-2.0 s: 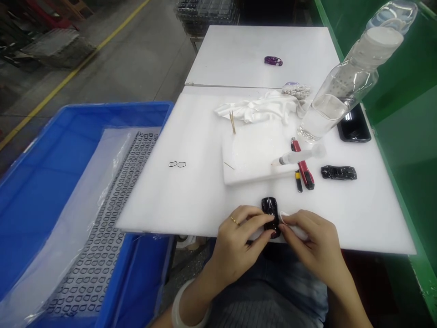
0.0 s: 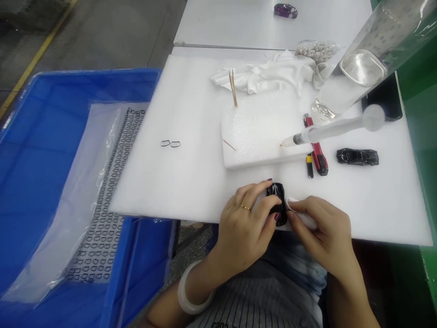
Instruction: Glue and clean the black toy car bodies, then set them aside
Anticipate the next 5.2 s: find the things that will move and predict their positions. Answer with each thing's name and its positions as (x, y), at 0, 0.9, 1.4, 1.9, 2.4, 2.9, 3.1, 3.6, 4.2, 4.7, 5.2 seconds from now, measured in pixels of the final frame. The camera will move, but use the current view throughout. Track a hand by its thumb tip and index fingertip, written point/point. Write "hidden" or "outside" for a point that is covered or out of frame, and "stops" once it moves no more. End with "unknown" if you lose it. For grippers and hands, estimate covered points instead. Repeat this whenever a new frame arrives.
black toy car body: (277, 203) (280, 204) outside outside outside hidden hidden hidden hidden hidden hidden
black toy car body: (357, 157) (357, 157) (357, 157) (359, 157) (278, 212) (277, 210) stops
small white wiping cloth: (302, 214) (355, 184) stops
clear glue syringe: (331, 129) (331, 129) (331, 129) (331, 129) (331, 129) (359, 133) outside (350, 241) (377, 219) (379, 225) (385, 266)
left hand: (273, 211)/(280, 203) (298, 223)/(281, 187) (294, 223)/(281, 188) (294, 225)/(280, 188) (297, 232)/(273, 177) (273, 222)/(281, 197) (274, 226)/(279, 196) (275, 223)/(281, 192) stops
right hand: (292, 212)/(289, 211) (332, 201)/(342, 186) outside (337, 150)/(367, 140) (283, 228)/(275, 200) (313, 148)/(299, 159) (375, 193)/(360, 200) (332, 217)/(339, 241) (361, 232)/(336, 244) outside/(345, 245) (354, 250)/(337, 266)

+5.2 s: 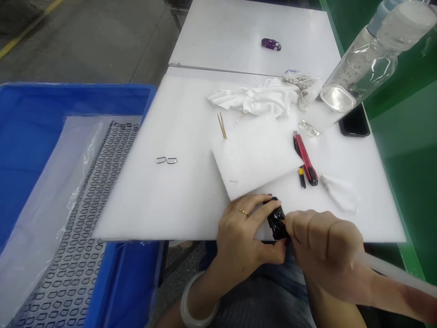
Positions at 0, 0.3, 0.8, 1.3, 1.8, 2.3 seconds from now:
clear glue syringe: (372, 262) (386, 267) (385, 259) (380, 270) (380, 280) (299, 147)
left hand: (278, 234)/(279, 204) (278, 236)/(278, 204) (291, 230)/(279, 203) (291, 230)/(278, 203) (290, 230)/(280, 204) (282, 231)/(280, 206)
right hand: (349, 251)/(335, 268) (390, 259)/(337, 257) (390, 292)/(360, 263) (371, 283)/(352, 271) (417, 319)/(349, 283) (339, 118)/(287, 155)

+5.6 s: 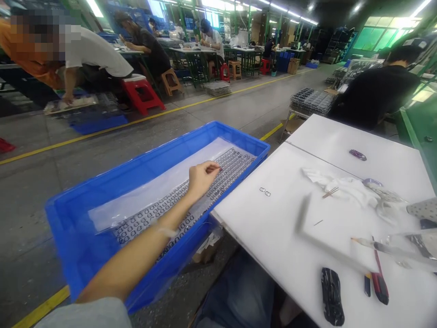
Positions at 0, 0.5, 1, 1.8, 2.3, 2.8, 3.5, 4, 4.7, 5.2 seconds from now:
black toy car body: (332, 295) (332, 295) (332, 295) (332, 295) (332, 295) (332, 295) (334, 295) (331, 295) (335, 297) (346, 304)
small white wiping cloth: hidden hidden hidden (340, 299) (324, 295) outside (347, 326) outside outside outside
tiny toy car window piece: (220, 169) (243, 192) (281, 231) (336, 296) (329, 291) (328, 297) hidden hidden hidden hidden
left hand: (219, 174)/(220, 173) (247, 212)/(253, 221) (282, 236)/(284, 232) (339, 292)/(331, 287) (343, 295)/(331, 288) (330, 302)/(332, 295) (333, 304)/(341, 298) (320, 317)/(342, 284) (328, 303)/(340, 283) (322, 272)/(329, 276)

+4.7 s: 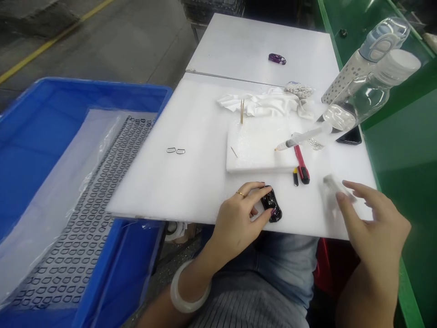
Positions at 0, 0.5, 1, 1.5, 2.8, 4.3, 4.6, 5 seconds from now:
black toy car body: (271, 204) (273, 207) (379, 275) outside hidden hidden hidden hidden
left hand: (269, 210)/(273, 191) (246, 196)/(255, 195) (250, 208)/(256, 205) (245, 176)/(246, 168) (287, 212)/(274, 189) (289, 206)/(277, 186) stops
right hand: (342, 196)/(347, 188) (279, 212)/(278, 187) (435, 247)/outside (297, 176)/(298, 160) (311, 149)/(316, 138) (307, 141)/(309, 141) (307, 141)/(310, 141) (307, 140)/(307, 138)

